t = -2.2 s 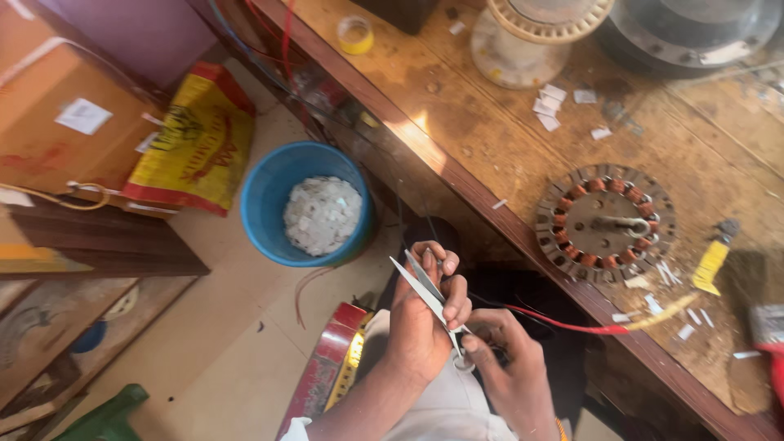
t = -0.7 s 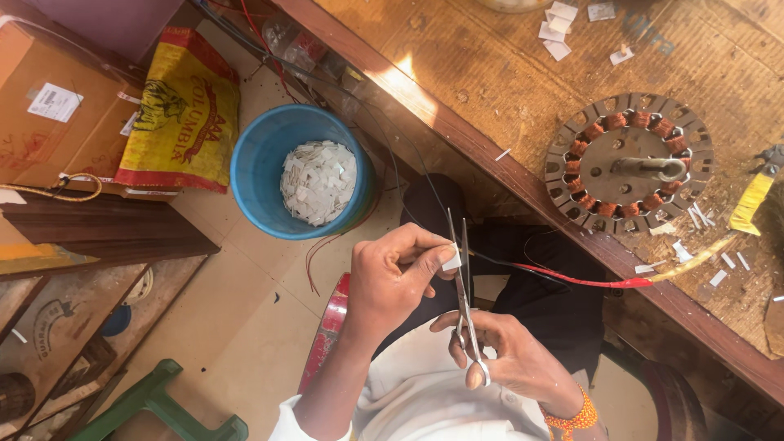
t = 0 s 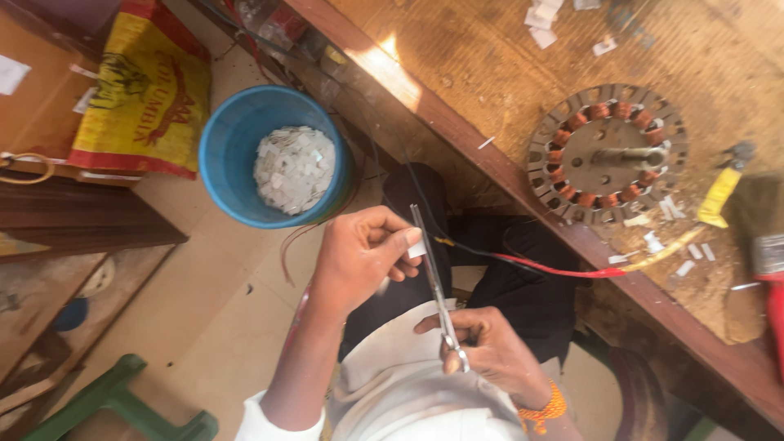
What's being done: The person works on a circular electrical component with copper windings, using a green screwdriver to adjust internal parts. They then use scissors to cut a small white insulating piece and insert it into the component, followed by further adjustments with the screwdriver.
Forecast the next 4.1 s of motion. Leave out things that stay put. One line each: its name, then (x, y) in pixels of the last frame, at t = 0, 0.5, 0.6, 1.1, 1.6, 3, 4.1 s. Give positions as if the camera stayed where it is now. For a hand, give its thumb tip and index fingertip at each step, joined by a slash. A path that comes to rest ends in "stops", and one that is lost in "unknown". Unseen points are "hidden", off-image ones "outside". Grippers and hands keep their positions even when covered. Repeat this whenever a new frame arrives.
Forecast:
metal scissors: (439, 294) (584, 330) (576, 319) (588, 308) (579, 344) (448, 303) (446, 299)
small white insulating piece: (416, 246) (457, 269) (473, 298) (490, 310) (482, 321) (427, 251) (421, 252)
left hand: (413, 231)/(414, 239) (460, 278)/(472, 232) (472, 301)/(476, 243) (462, 317)/(498, 313) (488, 327)/(491, 318) (422, 245)/(423, 248) (417, 245)/(418, 251)
right hand: (440, 366)/(424, 338) (490, 341)/(503, 280) (483, 314)/(508, 275) (497, 328)/(506, 311) (489, 334)/(512, 319) (449, 376)/(423, 330) (455, 365)/(434, 336)

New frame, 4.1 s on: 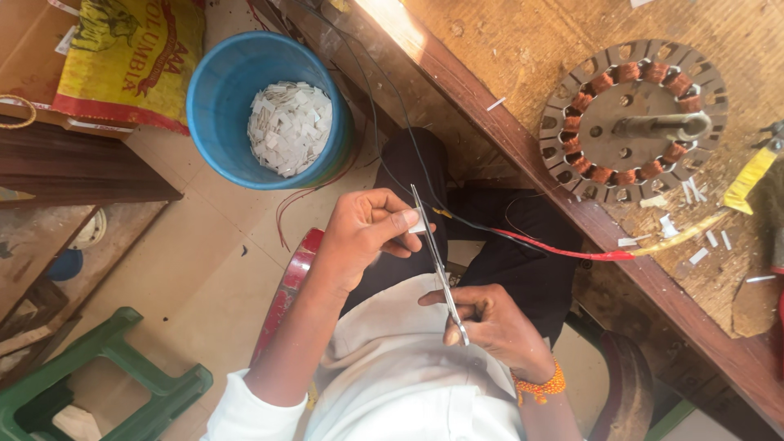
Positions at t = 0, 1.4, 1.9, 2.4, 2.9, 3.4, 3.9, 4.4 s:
metal scissors: (441, 272) (444, 272) (446, 272) (723, 387) outside outside stops
small white insulating piece: (418, 222) (447, 224) (441, 225) (469, 235) (503, 289) (527, 312) (533, 303) (540, 311)
left hand: (413, 215)/(414, 221) (436, 219)/(439, 218) (435, 219)/(437, 222) (461, 237)/(465, 236) (490, 287)/(495, 278) (520, 312)/(521, 308) (525, 303)/(526, 300) (529, 317)/(530, 304)
right hand: (446, 340)/(427, 310) (445, 338)/(433, 306) (453, 337)/(442, 310) (651, 412)/(693, 360) outside (526, 319)/(536, 302) (546, 315)/(555, 301) (545, 311)/(556, 304)

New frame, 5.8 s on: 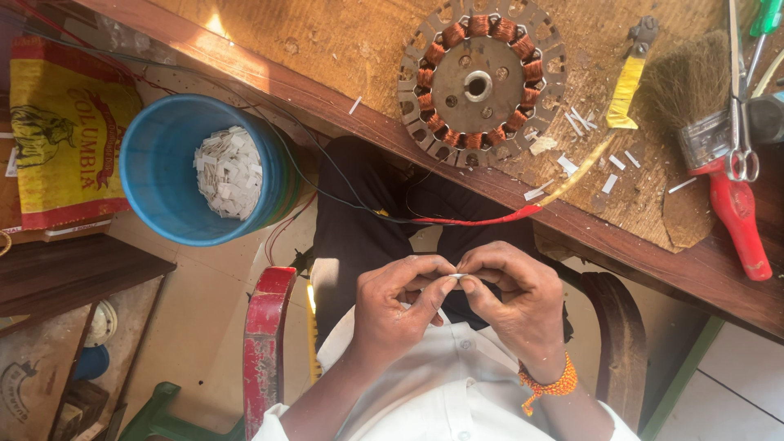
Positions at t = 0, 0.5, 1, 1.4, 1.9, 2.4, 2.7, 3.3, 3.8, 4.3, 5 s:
small white insulating piece: (456, 277) (446, 281) (511, 278) (561, 272) (522, 141) (510, 143) (512, 134) hidden hidden hidden hidden
circular stator with copper windings and shaft: (480, 83) (480, 83) (480, 83) (504, 86) (494, 88) (483, 89) (482, 82) (490, 84) stops
left hand: (451, 282)/(452, 269) (440, 283)/(443, 275) (456, 235)/(454, 215) (527, 120)/(557, 70) (523, 131)/(531, 75) (497, 206)/(493, 124) (495, 191)/(489, 118) (483, 161)/(485, 117) (480, 156)/(487, 108) (482, 158)/(491, 113) (483, 155)/(494, 117)
right hand: (462, 281)/(466, 268) (453, 285)/(456, 276) (525, 274)/(514, 267) (574, 275)/(571, 264) (537, 147)/(543, 140) (526, 151)/(530, 142) (528, 141)/(535, 133) (514, 150)/(525, 143) (532, 141)/(529, 127) (534, 137)/(525, 118) (539, 132)/(543, 109)

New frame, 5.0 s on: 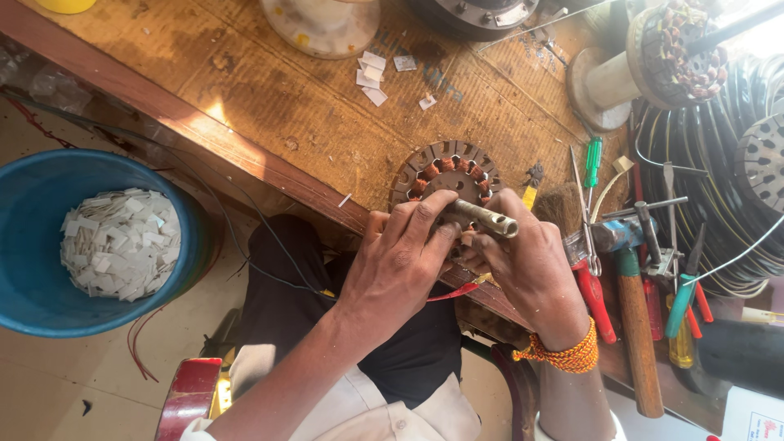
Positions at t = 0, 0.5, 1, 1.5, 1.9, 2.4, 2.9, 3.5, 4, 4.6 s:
circular stator with copper windings and shaft: (446, 196) (449, 194) (467, 203) (470, 209) (470, 209) (463, 200) (456, 193) (473, 198) (476, 208) (475, 192)
thin piece of wire: hidden hidden hidden (446, 339) (486, 320) hidden hidden hidden hidden hidden
left hand: (441, 249)/(451, 223) (451, 279)/(443, 231) (456, 279)/(452, 270) (421, 356)/(421, 348) (434, 317)/(440, 311) (475, 258)/(478, 244) (464, 259)/(471, 251) (491, 213)/(488, 187) (501, 142)/(486, 153) (511, 133)/(485, 132)
right hand: (478, 236)/(480, 221) (507, 264)/(528, 267) (522, 289)/(538, 288) (458, 339)/(462, 316) (505, 319)/(503, 304) (523, 314)/(515, 299) (542, 285)/(534, 280) (490, 270)/(509, 243) (511, 224)/(519, 209) (516, 192)/(507, 188)

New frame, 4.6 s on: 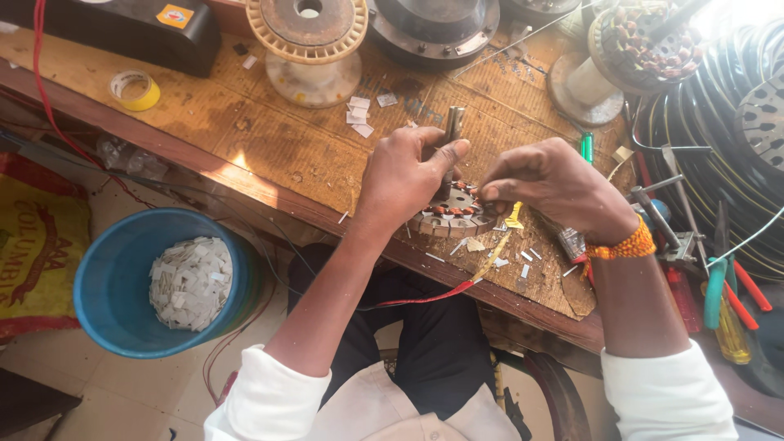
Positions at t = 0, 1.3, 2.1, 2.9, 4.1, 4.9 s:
circular stator with copper windings and shaft: (450, 200) (457, 202) (439, 191) (445, 192) (436, 188) (446, 205)
left hand: (466, 144)/(452, 148) (463, 148)/(456, 159) (403, 149)/(411, 149) (413, 151)/(414, 149) (402, 148)/(404, 146) (456, 159)/(451, 162)
right hand: (487, 194)/(482, 193) (545, 168)/(530, 160) (513, 238)/(505, 222) (467, 217)/(459, 209) (467, 212)/(464, 202) (558, 176)/(536, 164)

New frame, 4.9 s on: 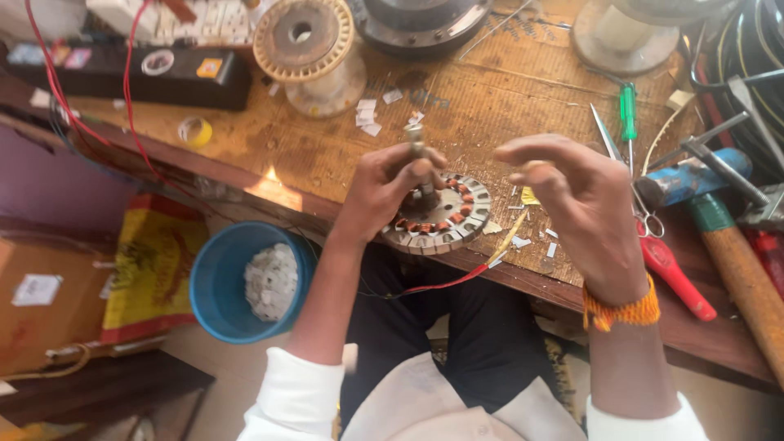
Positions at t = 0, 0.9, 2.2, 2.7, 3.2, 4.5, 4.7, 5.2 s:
circular stator with copper windings and shaft: (434, 211) (432, 203) (435, 193) (442, 191) (448, 196) (419, 216) (416, 213) (416, 209)
left hand: (425, 166)/(436, 167) (444, 267)/(393, 152) (480, 257)/(416, 135) (485, 252)/(432, 186) (433, 212)/(437, 202) (363, 265)/(367, 266) (371, 263)/(373, 256) (405, 269)/(412, 250)
right hand: (522, 161)/(506, 152) (455, 240)/(485, 182) (485, 202)/(483, 194) (480, 199)/(483, 189) (473, 211)/(479, 205) (460, 235)/(476, 148) (454, 234)/(473, 148) (454, 223)/(474, 150)

